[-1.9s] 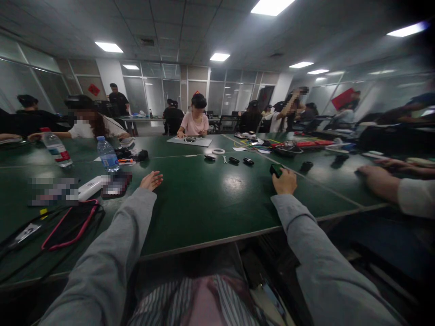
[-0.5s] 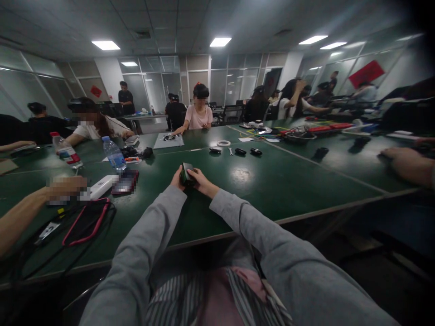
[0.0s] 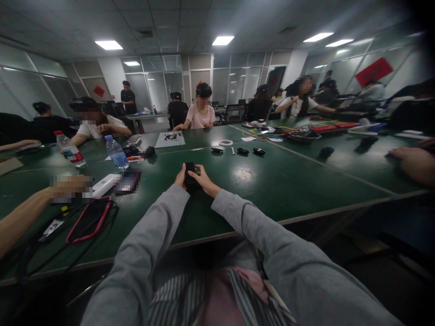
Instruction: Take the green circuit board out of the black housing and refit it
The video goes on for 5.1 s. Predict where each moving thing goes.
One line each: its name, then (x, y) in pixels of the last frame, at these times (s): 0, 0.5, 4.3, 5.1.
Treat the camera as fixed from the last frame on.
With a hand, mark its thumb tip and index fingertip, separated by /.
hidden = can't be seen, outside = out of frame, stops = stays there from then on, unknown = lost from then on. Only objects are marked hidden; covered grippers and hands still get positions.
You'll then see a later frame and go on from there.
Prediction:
green circuit board: (187, 175) hidden (208, 155) (256, 157)
black plastic housing: (190, 173) (191, 172) (198, 177) (252, 170)
right hand: (190, 172)/(194, 167) (192, 169)/(194, 167) (207, 156)/(210, 150) (255, 161)/(258, 152)

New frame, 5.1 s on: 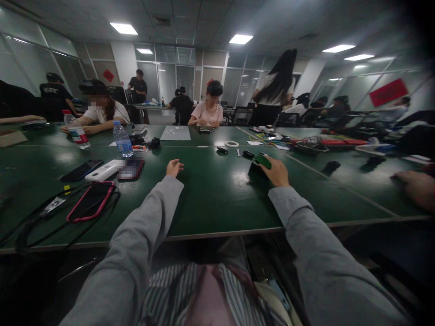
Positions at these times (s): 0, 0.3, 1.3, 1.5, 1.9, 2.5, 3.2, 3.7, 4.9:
green circuit board: (262, 161) (287, 168) (200, 162) (193, 167) (196, 171) (191, 168) (192, 172) (184, 168) (182, 164)
black plastic housing: (257, 173) (283, 173) (197, 168) (192, 172) (199, 175) (195, 170) (196, 170) (209, 166) (199, 172)
left hand: (179, 163)/(179, 161) (180, 164)/(180, 161) (194, 160)/(191, 158) (190, 160)/(188, 158) (193, 160)/(192, 157) (193, 158)/(200, 162) (187, 157)/(198, 162) (177, 156)/(188, 158) (173, 153)/(185, 153)
right hand: (261, 165)/(265, 156) (289, 168)/(294, 165) (202, 170)/(205, 155) (191, 174)/(195, 160) (205, 162)/(202, 168) (201, 166)/(203, 164) (200, 167)/(200, 164) (210, 161)/(213, 161) (204, 169)/(202, 168)

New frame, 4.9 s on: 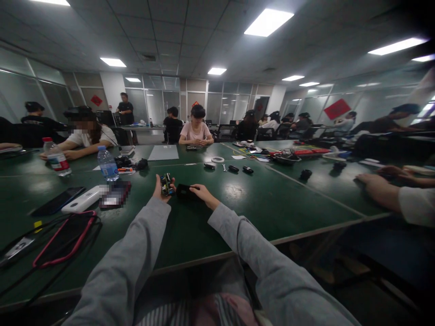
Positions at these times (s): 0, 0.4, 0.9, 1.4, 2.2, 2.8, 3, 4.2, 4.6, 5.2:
green circuit board: (167, 186) (167, 185) (169, 185) (170, 182) (179, 176) (194, 176) (204, 174) (229, 178) (282, 185) (279, 184)
black plastic housing: (186, 192) (185, 193) (187, 193) (185, 193) (185, 195) (185, 195) (185, 195) (227, 188) (279, 189) (276, 187)
left hand: (158, 175)/(170, 175) (158, 175)/(170, 175) (160, 174)/(170, 175) (160, 173)/(169, 173) (168, 170)/(173, 168) (165, 167)/(173, 165) (158, 170)/(163, 168) (168, 185)/(168, 184) (162, 185)/(162, 184) (163, 184)/(163, 183)
right hand: (190, 188)/(189, 187) (191, 188)/(189, 188) (190, 188)/(188, 188) (189, 188)/(187, 188) (186, 182)/(187, 170) (189, 179)/(197, 167) (200, 170)/(204, 166) (228, 182)/(231, 171) (280, 181)/(289, 175) (275, 185)/(280, 181)

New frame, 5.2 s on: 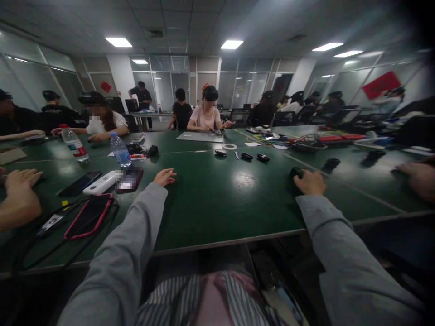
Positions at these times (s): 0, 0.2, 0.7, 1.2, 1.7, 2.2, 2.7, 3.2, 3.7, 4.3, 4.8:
green circuit board: (300, 173) (272, 161) (188, 176) (189, 174) (191, 177) (188, 178) (183, 175) (181, 175) (182, 175) (176, 167) (190, 165)
black plastic housing: (296, 177) (269, 164) (188, 182) (194, 180) (195, 178) (198, 175) (202, 172) (197, 174) (199, 179) (195, 181) (195, 181)
left hand: (173, 171)/(174, 169) (176, 171)/(177, 169) (188, 170)/(186, 169) (186, 167)/(188, 164) (190, 165)/(197, 168) (186, 166)/(190, 168) (179, 164)/(186, 167) (177, 163)/(186, 163) (178, 163)/(188, 163) (169, 158)/(176, 159) (182, 153)/(190, 152)
right hand: (295, 175)/(302, 170) (270, 167)/(274, 159) (187, 184)/(188, 170) (195, 171)/(194, 173) (194, 174)/(198, 169) (199, 169)/(200, 167) (203, 168)/(202, 170) (200, 171)/(198, 173) (200, 171)/(198, 171) (212, 160)/(218, 147) (190, 174)/(192, 158)

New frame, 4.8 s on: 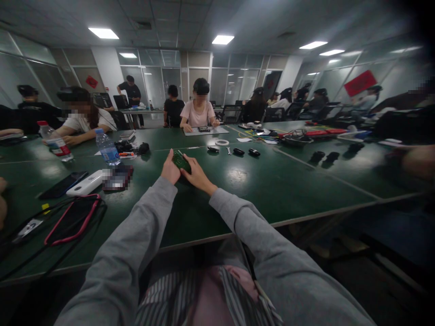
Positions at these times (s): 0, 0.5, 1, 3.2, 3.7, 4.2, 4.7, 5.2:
green circuit board: (181, 161) (189, 157) (194, 153) (273, 161) (272, 164) (241, 163) (205, 162) (179, 171)
black plastic housing: (184, 176) (184, 176) (184, 176) (266, 172) (266, 172) (238, 169) (201, 165) (181, 176)
left hand: (171, 148)/(181, 147) (174, 149)/(180, 145) (171, 148)/(180, 146) (168, 164)/(172, 164) (168, 165)/(172, 165) (168, 165)/(172, 165) (184, 165)/(183, 163) (176, 162)/(175, 158)
right hand: (181, 170)/(183, 154) (187, 162)/(187, 159) (191, 159)/(195, 152) (270, 163)/(275, 156) (269, 164)/(272, 159) unknown

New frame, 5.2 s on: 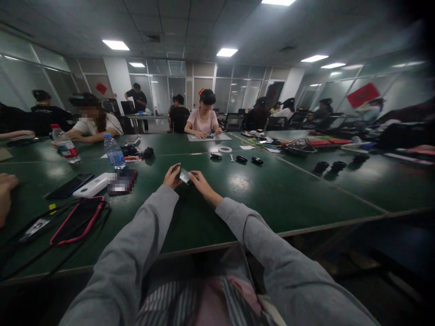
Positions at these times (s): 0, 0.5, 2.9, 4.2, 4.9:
green circuit board: (184, 175) (188, 180) (193, 174) (186, 176) (179, 176)
black plastic housing: (186, 180) (193, 183) (194, 182) (204, 169) (194, 179)
left hand: (181, 166)/(180, 162) (185, 167)/(185, 163) (190, 168)/(189, 167) (181, 166)/(186, 170) (173, 163)/(184, 169)
right hand: (189, 175)/(190, 171) (193, 173)/(194, 171) (194, 175)/(194, 174) (208, 164)/(208, 164) (196, 174)/(195, 175)

